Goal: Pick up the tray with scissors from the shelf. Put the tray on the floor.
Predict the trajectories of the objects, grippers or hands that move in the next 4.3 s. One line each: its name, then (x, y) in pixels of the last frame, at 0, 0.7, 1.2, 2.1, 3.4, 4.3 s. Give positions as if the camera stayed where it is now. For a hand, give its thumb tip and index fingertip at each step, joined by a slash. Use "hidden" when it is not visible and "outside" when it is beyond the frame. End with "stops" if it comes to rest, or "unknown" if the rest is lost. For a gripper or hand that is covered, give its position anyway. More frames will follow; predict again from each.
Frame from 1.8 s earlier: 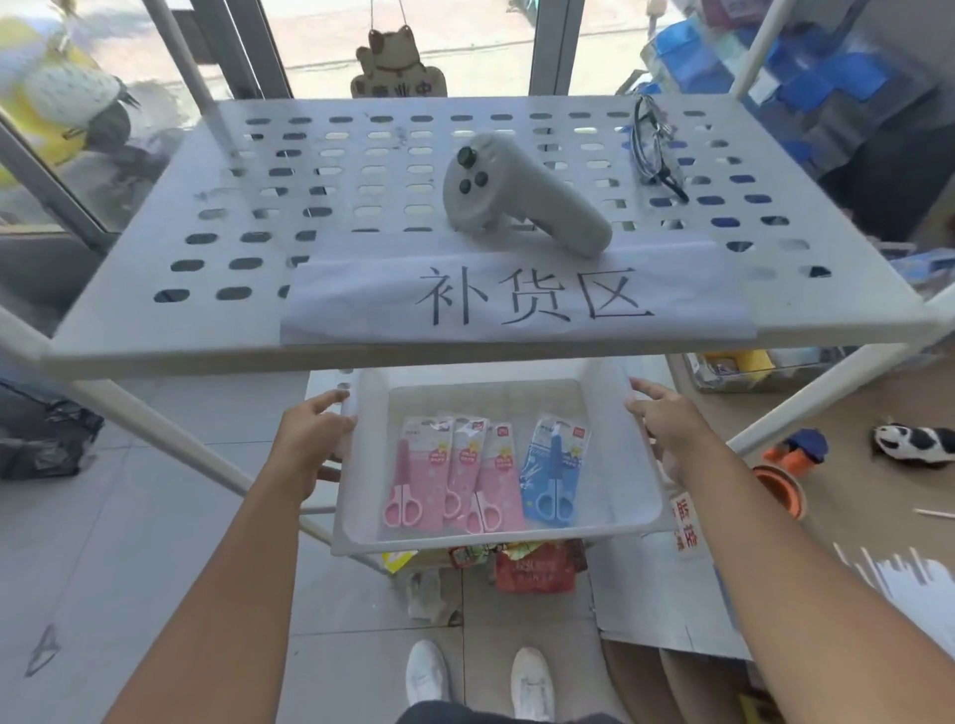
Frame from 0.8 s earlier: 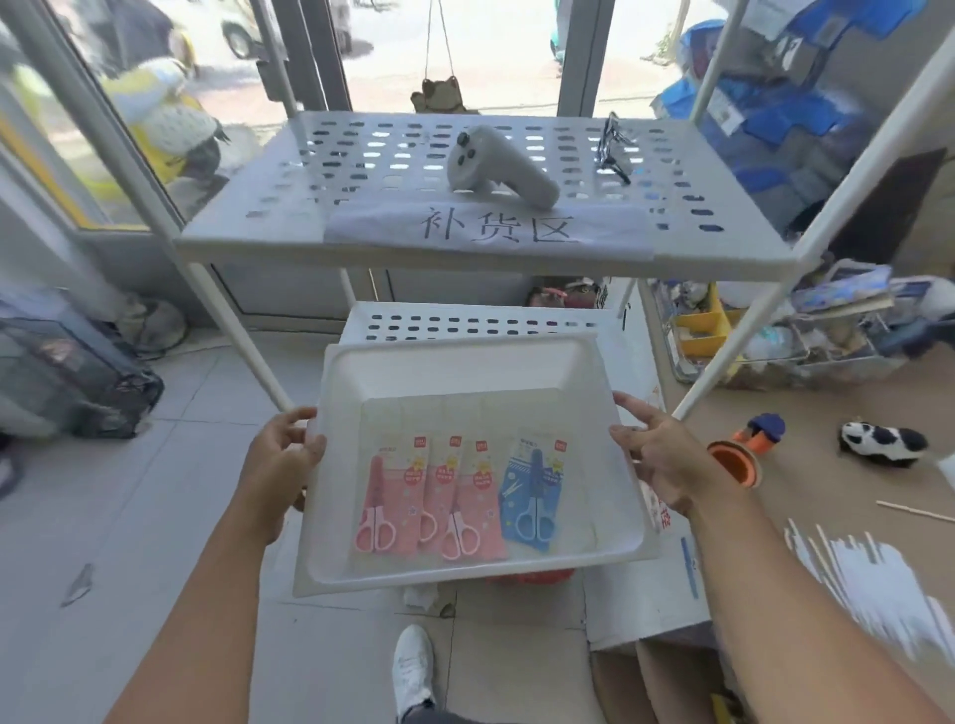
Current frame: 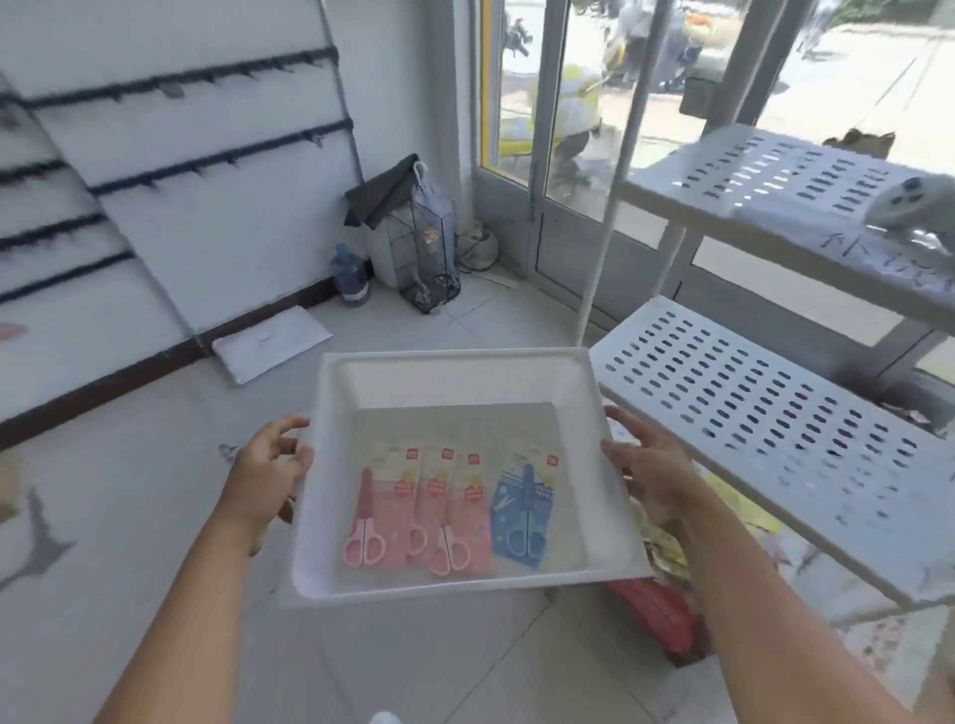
white plastic tray: (463, 472) outside outside outside outside outside
pink scissors pack: (382, 506) outside outside outside outside outside
pink scissors pack: (431, 502) outside outside outside outside outside
pink scissors pack: (466, 514) (49, 568) outside outside outside outside
blue scissors pack: (524, 506) (91, 517) outside outside outside outside
left hand: (307, 448)/(313, 424) outside outside outside outside outside
right hand: (600, 444)/(597, 408) (146, 418)/(142, 390) outside outside outside outside

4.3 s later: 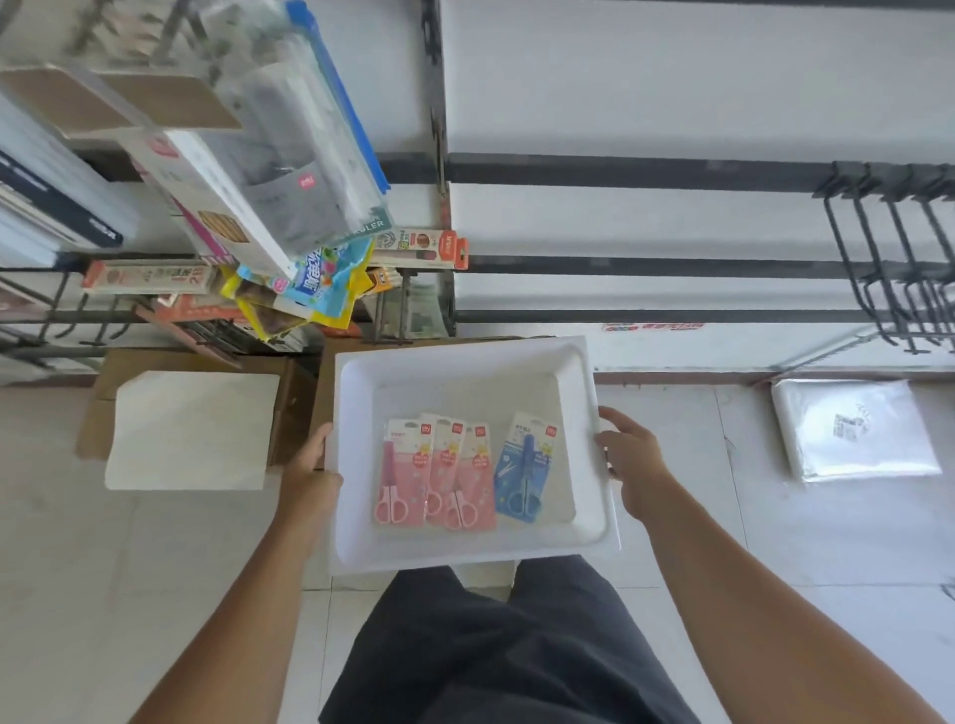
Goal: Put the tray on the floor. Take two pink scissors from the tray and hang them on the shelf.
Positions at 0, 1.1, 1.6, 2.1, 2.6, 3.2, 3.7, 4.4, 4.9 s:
white plastic tray: (469, 452) (469, 433) stops
pink scissors pack: (403, 472) (405, 453) (405, 453) (411, 434) (414, 437) (401, 423) (357, 409) (363, 328) (565, 254)
pink scissors pack: (443, 467) (438, 456) (438, 456) (438, 456) (438, 456) (441, 455) (436, 433) (504, 350) (731, 249)
left hand: (338, 480)/(334, 423) (382, 399)/(387, 392) (424, 476)/(408, 433) (440, 447)/(398, 423) (443, 445)/(396, 421) (402, 430)/(395, 412) (365, 412)/(356, 395) (376, 335)/(375, 295) (535, 254)/(529, 182)
right hand: (602, 444)/(590, 409) (511, 404)/(497, 397) (478, 427)/(469, 422) (476, 437)/(474, 429) (476, 444)/(476, 432) (451, 442)/(465, 443) (440, 428)/(443, 425) (511, 349)/(503, 349) (751, 246)/(724, 245)

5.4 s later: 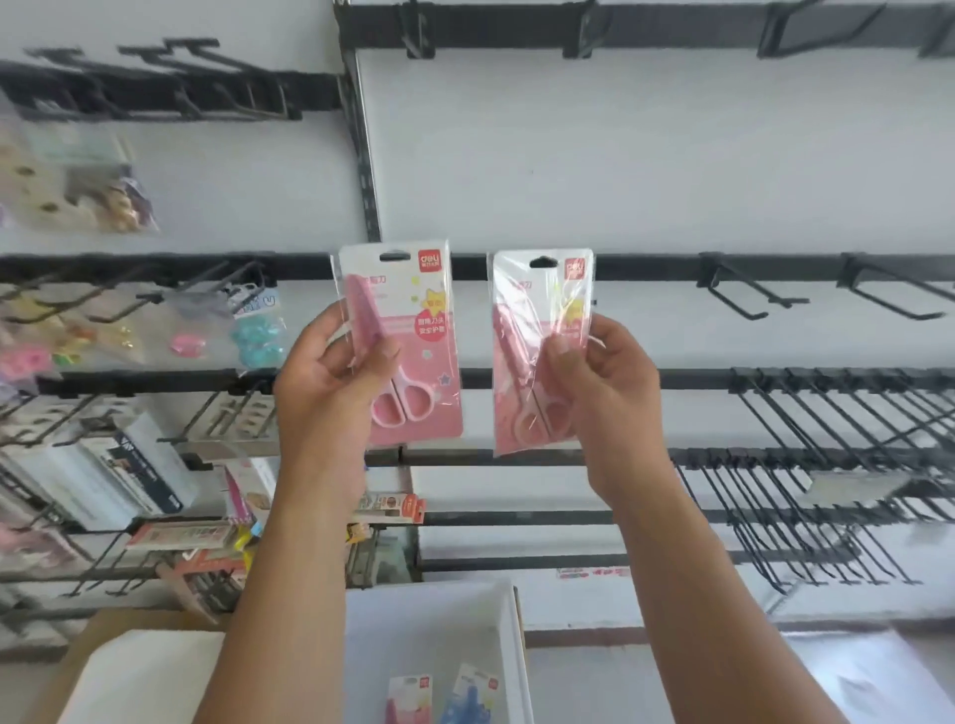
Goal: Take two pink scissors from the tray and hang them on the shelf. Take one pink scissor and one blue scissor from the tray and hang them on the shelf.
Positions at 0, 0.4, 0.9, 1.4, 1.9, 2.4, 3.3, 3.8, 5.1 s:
pink scissors pack: (401, 343) (394, 218) (420, 147) (423, 151) (435, 148) (422, 148) (430, 147) stops
pink scissors pack: (540, 351) (528, 215) (561, 157) (580, 151) (593, 155) (599, 144) (605, 139) stops
left hand: (403, 344)/(373, 297) (387, 209)/(355, 153) (414, 127)/(349, 46) (415, 133)/(382, 59) (408, 139)/(376, 81) (398, 136)/(370, 87) (418, 398)/(400, 372) (379, 559)/(370, 525) (416, 682)/(407, 688)
right hand: (559, 340)/(559, 326) (543, 200)/(545, 184) (581, 141)/(633, 60) (597, 136)/(650, 44) (634, 123)/(669, 44) (628, 140)/(608, 108) (552, 367)/(555, 333) (452, 524)/(465, 506) (466, 693)/(480, 690)

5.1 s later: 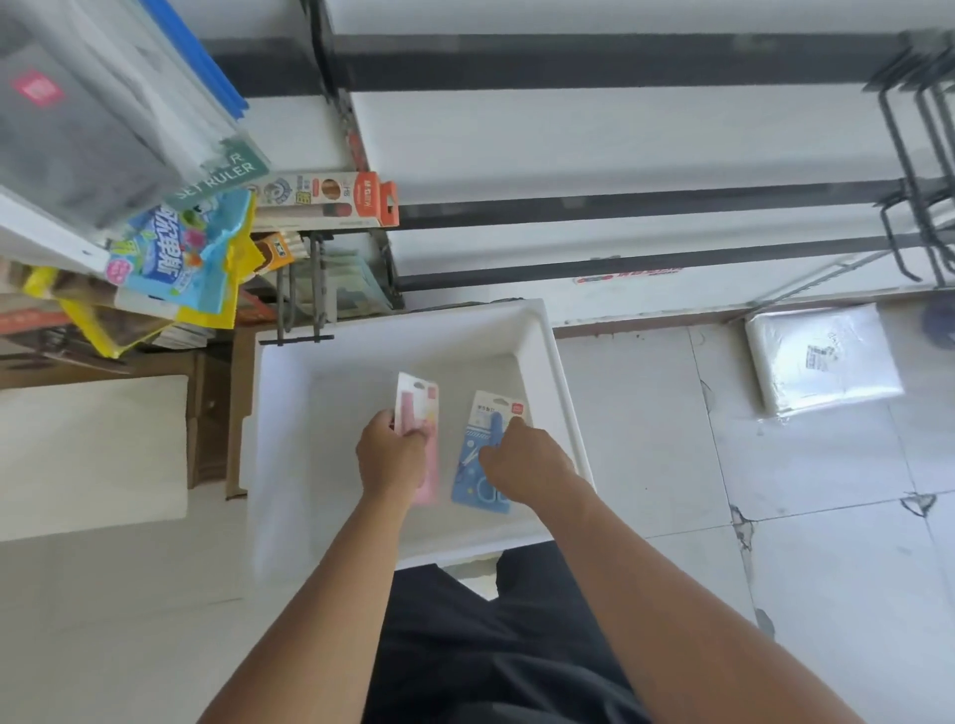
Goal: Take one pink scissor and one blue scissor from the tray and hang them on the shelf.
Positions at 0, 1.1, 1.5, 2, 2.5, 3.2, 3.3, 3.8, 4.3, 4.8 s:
pink scissors pack: (418, 439) (339, 439) (281, 413) hidden hidden hidden hidden hidden hidden hidden
blue scissors pack: (488, 451) (468, 427) (457, 379) (924, 345) hidden hidden hidden hidden hidden hidden
left hand: (422, 430)/(410, 436) (340, 424)/(335, 416) (306, 421)/(293, 373) (370, 411)/(294, 253) unknown
right hand: (495, 445)/(508, 432) (474, 442)/(476, 429) (464, 404)/(452, 380) (839, 334)/(867, 327) unknown

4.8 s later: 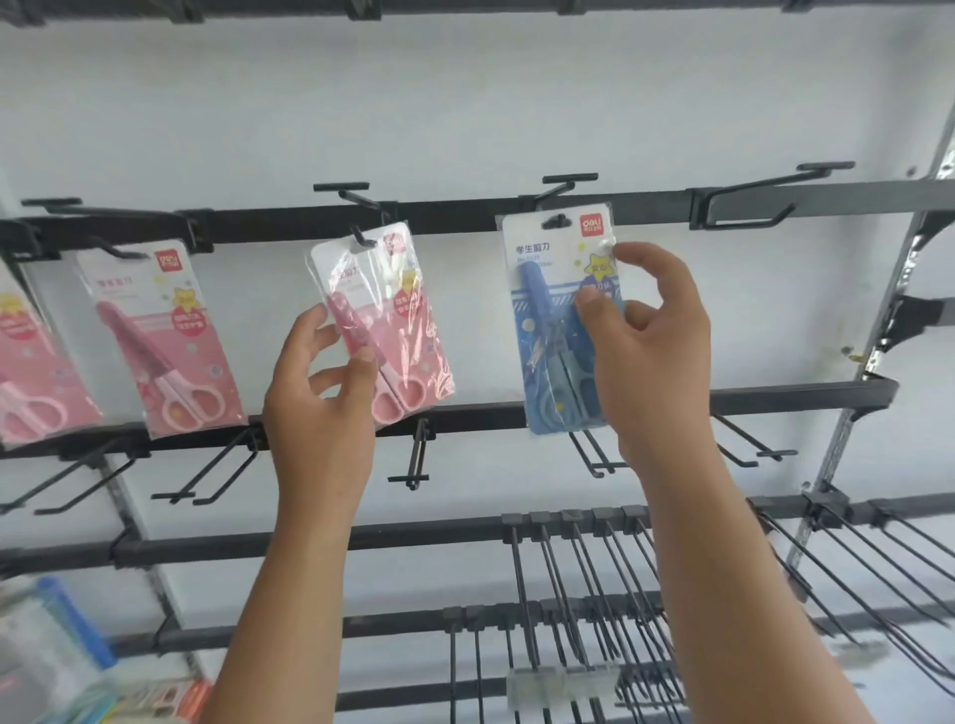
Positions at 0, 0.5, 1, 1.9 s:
left hand: (363, 333)/(337, 297) (360, 354)/(336, 305) (361, 340)/(351, 304) (343, 390)/(347, 354)
right hand: (597, 286)/(610, 252) (610, 276)/(621, 242) (600, 270)/(612, 210) (607, 362)/(608, 311)

